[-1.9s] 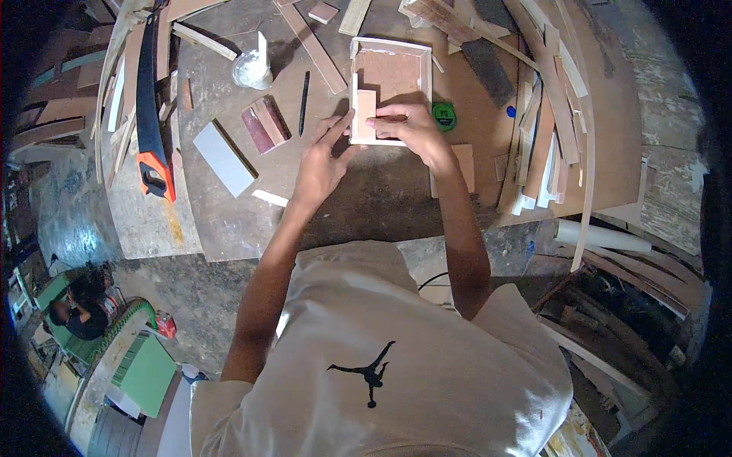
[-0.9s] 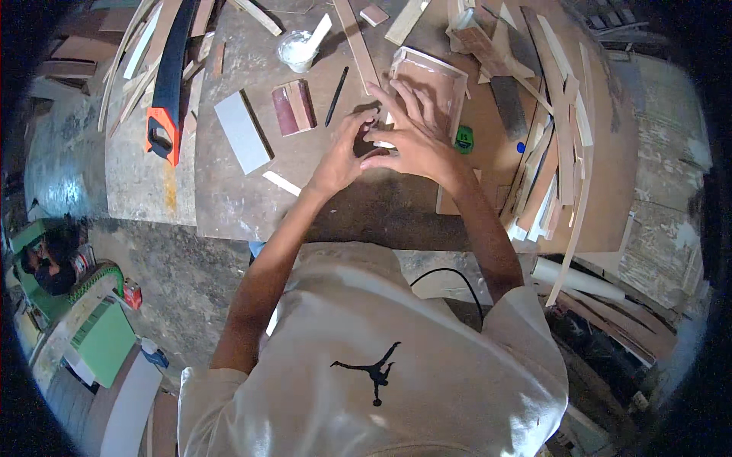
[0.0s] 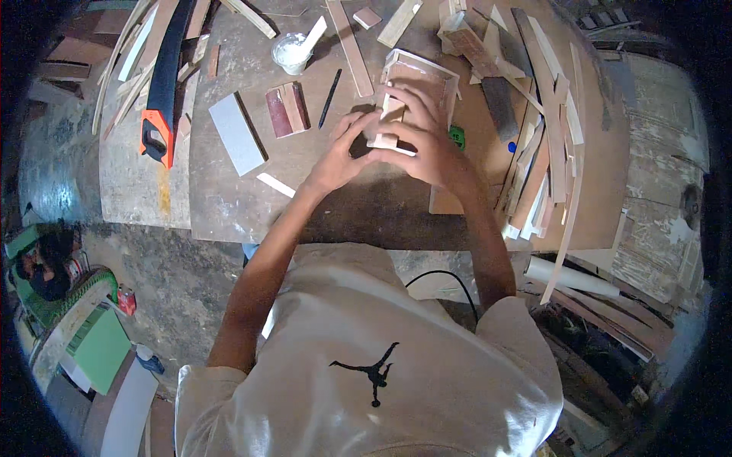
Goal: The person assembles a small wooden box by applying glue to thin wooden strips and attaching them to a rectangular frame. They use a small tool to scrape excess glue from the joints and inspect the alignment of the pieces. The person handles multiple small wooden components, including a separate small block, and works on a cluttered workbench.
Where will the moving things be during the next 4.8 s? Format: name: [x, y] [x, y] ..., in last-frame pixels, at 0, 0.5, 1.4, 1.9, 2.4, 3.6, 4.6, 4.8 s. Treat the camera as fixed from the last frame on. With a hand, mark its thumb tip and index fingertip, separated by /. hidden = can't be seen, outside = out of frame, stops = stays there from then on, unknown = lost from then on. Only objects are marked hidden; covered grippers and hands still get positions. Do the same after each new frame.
metal scraper blade: [276, 184] [276, 184] [276, 184] [276, 184] [276, 184] [293, 190] [401, 114] [398, 128]
left hand: [380, 154]/[377, 114] [269, 122]/[332, 99] [365, 154]/[359, 112] [386, 154]/[381, 112] [386, 155]/[381, 113] [240, 179]/[241, 168] [384, 152]/[374, 114] [384, 152]/[373, 116]
right hand: [378, 158]/[383, 134] [390, 163]/[340, 149] [406, 126]/[416, 111] [391, 130]/[391, 119] [391, 133]/[391, 120] [301, 204]/[299, 194] [413, 121]/[408, 112] [410, 137]/[403, 126]

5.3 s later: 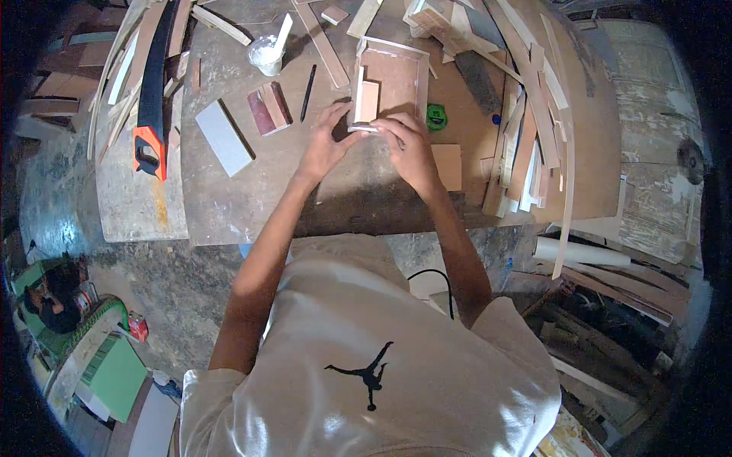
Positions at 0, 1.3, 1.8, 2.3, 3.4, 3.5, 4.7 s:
metal scraper blade: [371, 127] [377, 135] [397, 134] [379, 135] [392, 140] [396, 138] [384, 97]
right hand: [387, 131]/[380, 123] [379, 155]/[380, 139] [395, 152]/[393, 133] [390, 155]/[378, 132] [401, 156]/[392, 139] [402, 155]/[394, 137] [392, 99]/[390, 94]

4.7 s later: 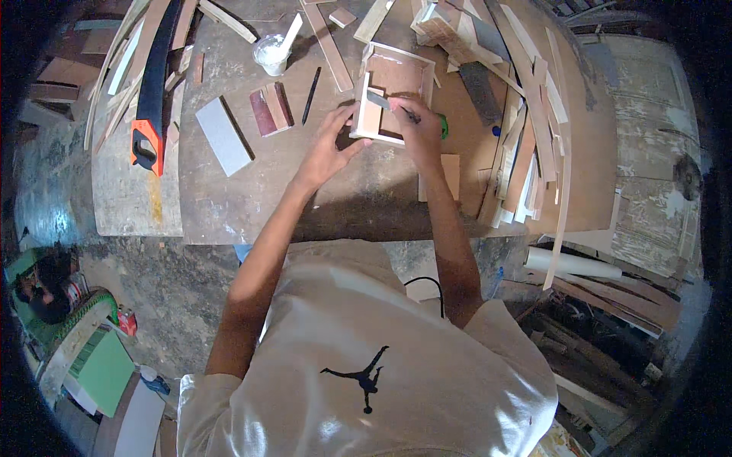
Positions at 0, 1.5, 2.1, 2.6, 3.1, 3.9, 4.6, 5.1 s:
metal scraper blade: [387, 104] [385, 103] [380, 116] [373, 96] [347, 86] [305, 73] [346, 67] [386, 113]
plastic glue cup with stick: [272, 55] [272, 55] [272, 55] [272, 55] [268, 56] [291, 64] [267, 61] [267, 60]
left hand: [369, 143]/[358, 105] [369, 141]/[359, 104] [368, 142]/[358, 106] [337, 128]/[327, 100] [294, 69]/[264, 53] [297, 82]/[280, 54] [283, 72]/[248, 57] [355, 139]/[331, 101]
right hand: [394, 106]/[393, 101] [383, 108]/[388, 102] [383, 120]/[389, 111] [379, 104]/[381, 90] [298, 60]/[296, 55] [313, 73]/[312, 68] [361, 79]/[354, 73] [394, 123]/[393, 109]

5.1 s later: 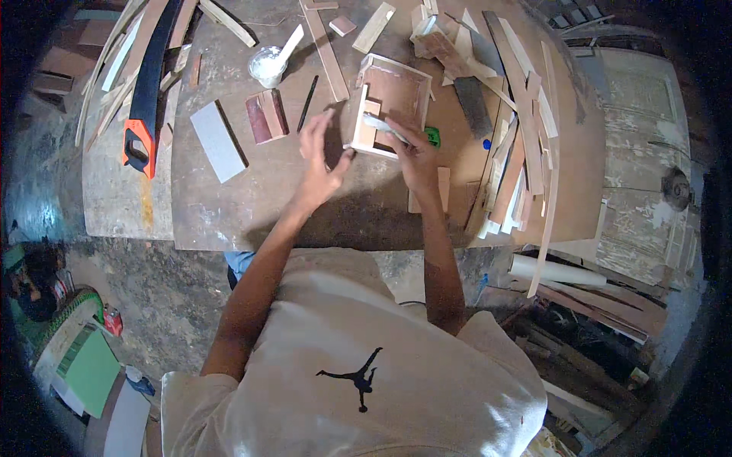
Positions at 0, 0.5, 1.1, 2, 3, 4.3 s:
left hand: [350, 151]/[329, 112] [366, 155]/[350, 113] [367, 154]/[351, 118] stops

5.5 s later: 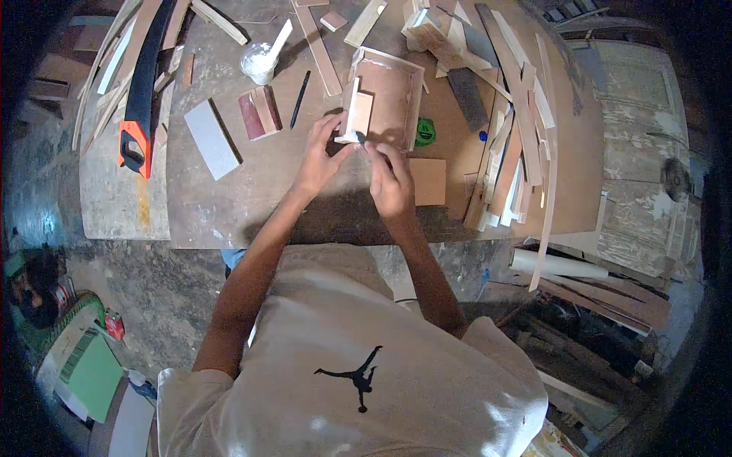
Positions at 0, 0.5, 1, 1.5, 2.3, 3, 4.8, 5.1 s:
metal scraper blade: [364, 141] [443, 160] [411, 156] [416, 145] [418, 144] [416, 144] [422, 149] [412, 151]
left hand: [356, 147]/[344, 114] [357, 147]/[332, 116] [363, 149]/[353, 151] [366, 145]/[363, 147] [366, 143]/[369, 146] [344, 150]/[333, 131] [356, 111]/[350, 70] [393, 76]/[399, 57]
right hand: [378, 159]/[373, 144] [425, 162]/[433, 151] [405, 159]/[410, 153] [409, 143]/[407, 144] [398, 157]/[406, 143] [395, 157]/[404, 146] [392, 167]/[412, 148] [386, 167]/[405, 151]

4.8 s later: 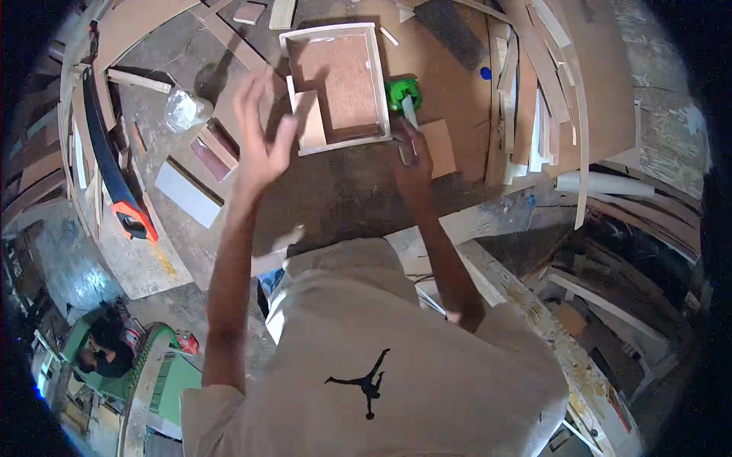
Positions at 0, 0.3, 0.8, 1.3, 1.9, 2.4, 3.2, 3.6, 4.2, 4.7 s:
metal scraper blade: [409, 115] [399, 120] [396, 135] [396, 133] [397, 135] [411, 130] [403, 122] [373, 166] [370, 166] hidden
left hand: [301, 117]/[271, 75] [337, 47]/[338, 18] [337, 51]/[348, 27] [339, 56]/[339, 30] [339, 57]/[345, 29] [336, 55]/[333, 30] [330, 54]/[319, 35] [329, 57]/[318, 39] [335, 54]/[336, 25] [341, 57]/[336, 28]
right hand: [380, 146]/[397, 118] [373, 147]/[390, 123] [373, 152]/[388, 124] [373, 153]/[387, 122] [374, 154]/[387, 121] [334, 159]/[402, 122] [340, 161]/[389, 125] [351, 162]/[366, 147] [352, 157]/[356, 151] [357, 153]/[356, 152]

